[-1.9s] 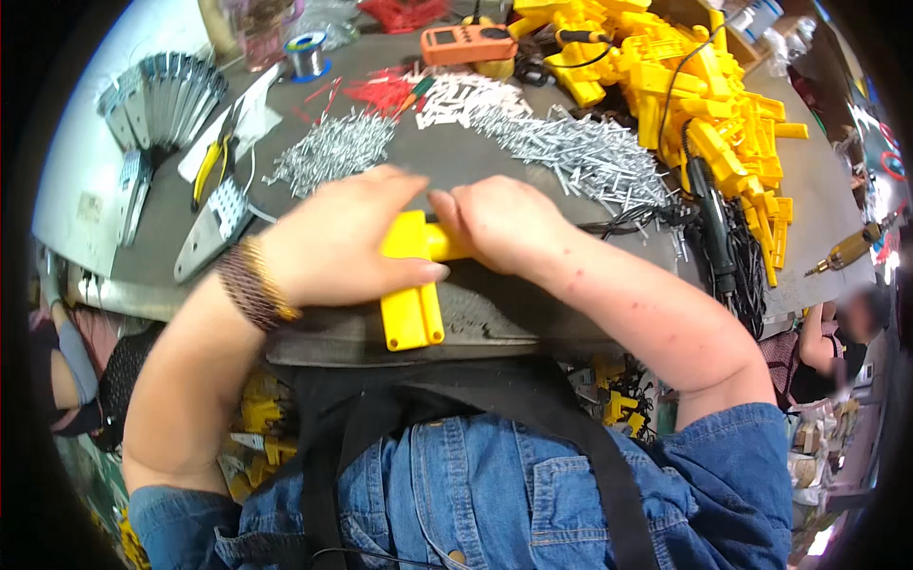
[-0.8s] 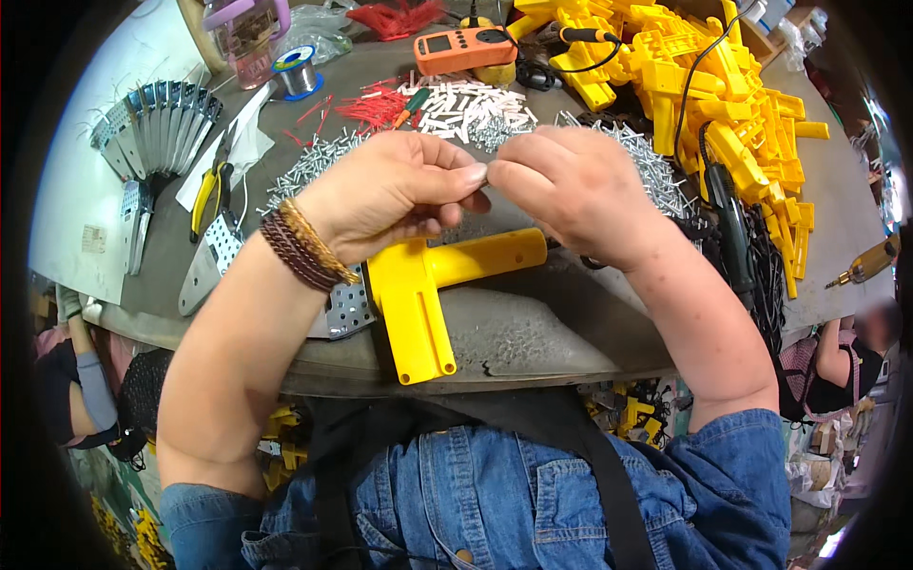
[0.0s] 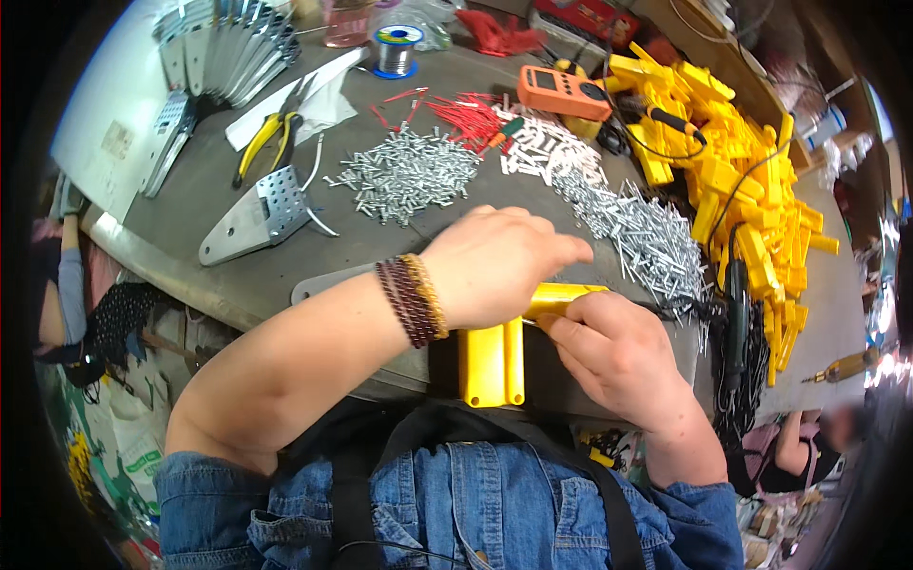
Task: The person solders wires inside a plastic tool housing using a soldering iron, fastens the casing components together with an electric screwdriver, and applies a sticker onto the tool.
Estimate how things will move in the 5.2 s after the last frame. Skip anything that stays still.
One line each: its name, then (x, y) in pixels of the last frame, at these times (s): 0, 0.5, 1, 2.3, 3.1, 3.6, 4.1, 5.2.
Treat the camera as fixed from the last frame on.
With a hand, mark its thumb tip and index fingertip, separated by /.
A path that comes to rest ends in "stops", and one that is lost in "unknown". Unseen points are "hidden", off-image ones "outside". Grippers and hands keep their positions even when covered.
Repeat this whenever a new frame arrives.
folded white tissue: (291, 98) (291, 98) (291, 98) (291, 98) (291, 98) (291, 98) (291, 98) outside
long silver screw: (547, 253) (523, 276) stops
left hand: (549, 272)/(579, 255) (424, 204)/(411, 184) (422, 206)/(405, 198) (466, 421)/(474, 402) (426, 218)/(423, 204) (415, 210)/(421, 197) (486, 262)/(477, 256) (194, 100)/(189, 81)
right hand: (564, 344)/(550, 328) (524, 233)/(529, 219) (472, 202)/(474, 196) (552, 407)/(533, 393) (600, 328)/(586, 305) (611, 286)/(610, 267) (579, 291)/(579, 280) (605, 301)/(605, 283)

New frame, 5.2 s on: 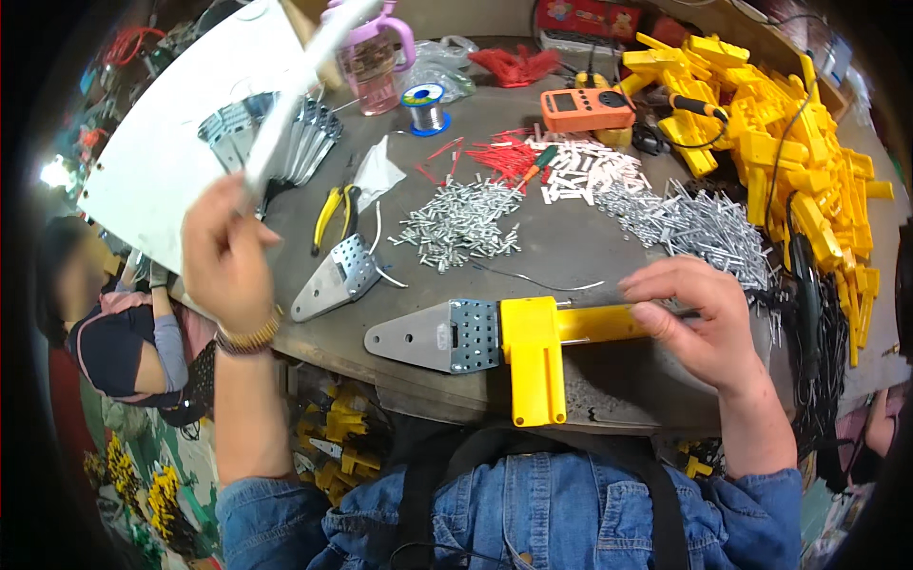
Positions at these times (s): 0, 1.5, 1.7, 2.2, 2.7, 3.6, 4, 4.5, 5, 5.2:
dark green electric screwdriver: (806, 289) (806, 289) (806, 289) (806, 289) (806, 289) (857, 252) (767, 317) (729, 267) (732, 240) (725, 235)
folded white tissue: (300, 85) (558, 360) (554, 363) hidden hidden hidden hidden hidden hidden hidden
left hand: (250, 209)/(241, 196) (484, 445)/(493, 450) (490, 453)/(495, 455) (455, 346)/(447, 286) (588, 336)/(584, 294) (592, 351)/(605, 304) (609, 346)/(617, 302) (609, 350)/(613, 313) (610, 352)/(607, 309) (612, 349)/(610, 305)
right hand: (634, 313)/(633, 295) (542, 453)/(551, 453) (538, 457)/(547, 456) (546, 427)/(548, 420) (683, 349)/(698, 322) (880, 251)/(848, 183) (797, 345)/(767, 255) (781, 284)/(705, 202) (789, 239)/(695, 189) (785, 237)/(690, 193)

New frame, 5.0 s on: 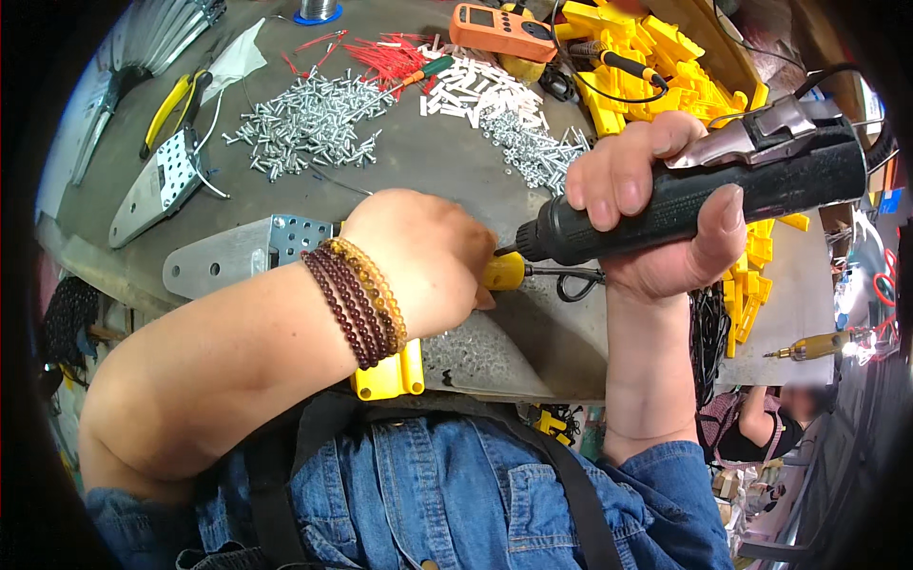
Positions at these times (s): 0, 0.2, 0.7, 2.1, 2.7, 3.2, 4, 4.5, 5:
yellow pipe welding tool with metal plate: (382, 271) (380, 266) (416, 223) (421, 220) (438, 214) (454, 234) (431, 278) stops
dark green electric screwdriver: (696, 192) (686, 185) (698, 346) hidden hidden (687, 472) (322, 65) (293, 95) (658, 378)
left hand: (475, 302)/(474, 250) (477, 299)/(479, 245) (476, 235)/(468, 228) (470, 231)/(463, 227) (489, 220)/(474, 225) (514, 240)/(489, 230) (430, 258)/(403, 246) (433, 247)/(401, 239) (379, 327)/(398, 239)
right hand: (762, 216)/(654, 121) (757, 213)/(646, 124) (675, 358)/(642, 247) outside/(541, 432) outside/(378, 380) (761, 373)/(722, 407) (611, 94)/(556, 51) (586, 76)/(524, 42) (699, 387)/(684, 339)

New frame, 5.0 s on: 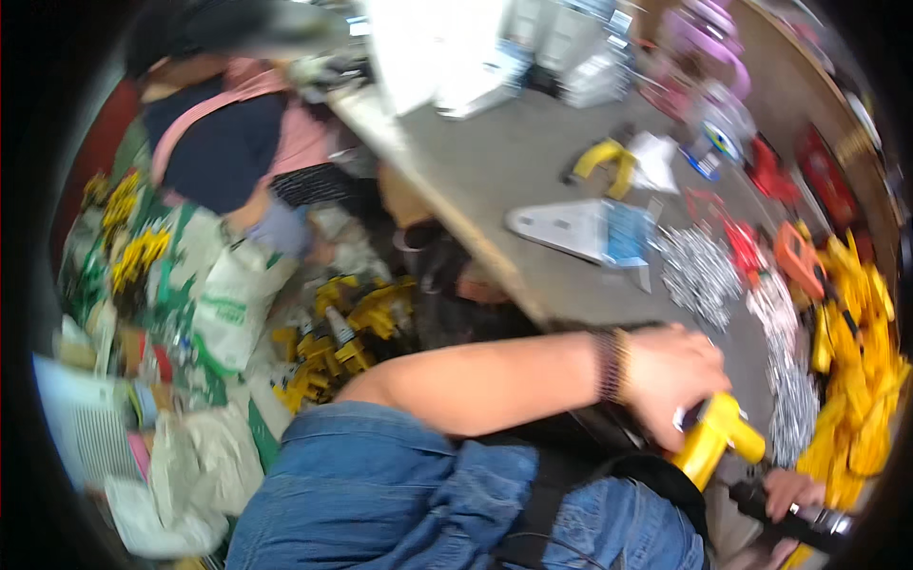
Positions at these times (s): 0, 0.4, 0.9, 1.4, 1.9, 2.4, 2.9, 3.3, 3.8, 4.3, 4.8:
dark green electric screwdriver: (792, 516) (772, 495) (769, 482) (767, 478) (766, 481) (766, 482) (766, 480) (767, 485) (767, 477) stops
left hand: (677, 435)/(714, 389) (656, 418)/(704, 376) (652, 419)/(701, 375) (663, 421)/(701, 380) (655, 418)/(699, 376) (656, 422)/(698, 379) (658, 423)/(695, 381) (666, 427)/(706, 384) (750, 285)/(747, 279) (752, 308)/(749, 300) (716, 341)/(721, 337)
right hand: (786, 546)/(798, 513) (796, 508)/(807, 484) (794, 498)/(803, 472) (791, 494)/(804, 470) (790, 500)/(802, 470) (788, 501)/(799, 474) (784, 507)/(798, 478) (782, 513)/(804, 476) (784, 499)/(799, 459) unknown

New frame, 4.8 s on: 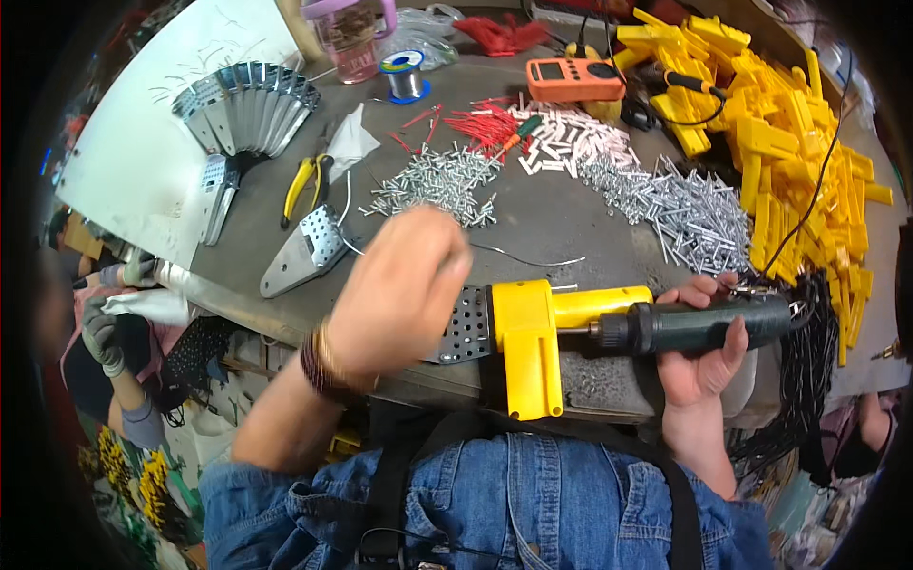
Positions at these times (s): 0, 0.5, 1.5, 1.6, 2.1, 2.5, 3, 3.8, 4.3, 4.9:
yellow pipe welding tool with metal plate: (525, 316) (524, 320) (526, 321) (527, 321) (529, 332) (528, 331) (528, 330) (531, 330) (536, 337) (539, 336)
dark green electric screwdriver: (692, 323) (685, 330) (691, 335) (690, 336) (734, 320) (718, 308) (709, 301) (705, 288) (686, 275) (690, 264)
left hand: (464, 252)/(463, 245) (465, 356)/(463, 346) (484, 362)/(469, 349) (483, 361)/(468, 349) (493, 382)/(481, 318) (491, 382)/(482, 304) (486, 381)/(481, 294) (489, 375)/(501, 283) (484, 370)/(514, 306) (489, 377)/(528, 303)
right hand: (744, 330)/(734, 275) (756, 335)/(743, 280) (752, 351)/(747, 295) (753, 355)/(750, 297) (787, 337)/(785, 281) (772, 323)/(770, 263) (770, 318)/(767, 262) (761, 292)/(751, 249) (748, 282)/(745, 250) (753, 286)/(740, 234)

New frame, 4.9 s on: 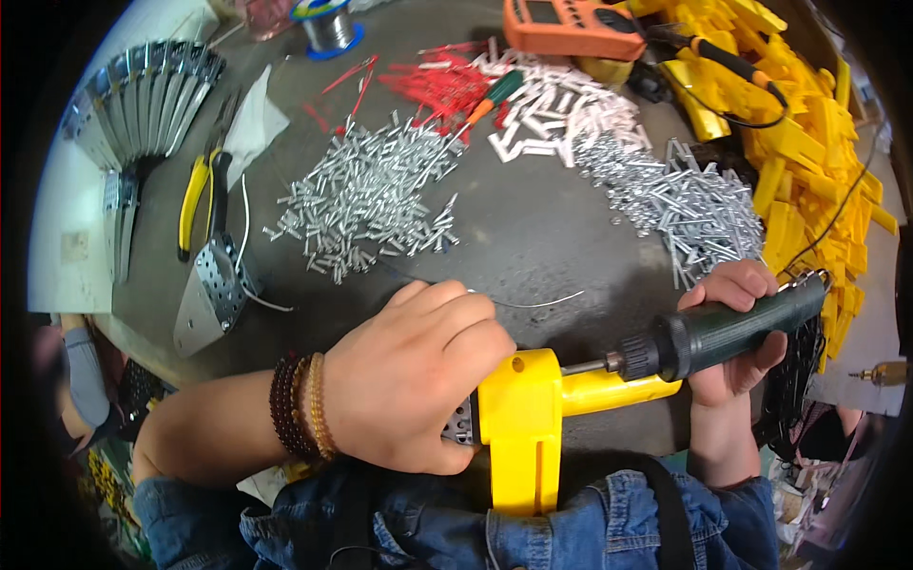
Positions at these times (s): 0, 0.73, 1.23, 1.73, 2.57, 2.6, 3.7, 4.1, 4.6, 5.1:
yellow pipe welding tool with metal plate: (519, 398) (508, 385) (508, 385) (507, 390) (504, 391) (503, 390) (522, 363) (489, 359) (336, 315) (382, 296)
dark green electric screwdriver: (725, 329) (724, 319) (720, 320) (719, 323) (723, 331) (723, 330) (856, 315) stops
left hand: (459, 442)/(505, 358) (606, 220)/(605, 209) (419, 364)/(426, 359) (425, 379)/(425, 378) (432, 376)/(436, 374) (431, 374)/(437, 374) (381, 374)/(369, 346) (412, 428)/(359, 330) (298, 413)/(275, 342) (360, 388)/(291, 319)
right hand: (782, 356)/(774, 276) (770, 349)/(772, 263) (779, 358)/(767, 262) (777, 359)/(771, 280) (779, 376)/(781, 288) (780, 374)/(781, 285) (759, 320)/(764, 292) (784, 288)/(793, 272) outside outside

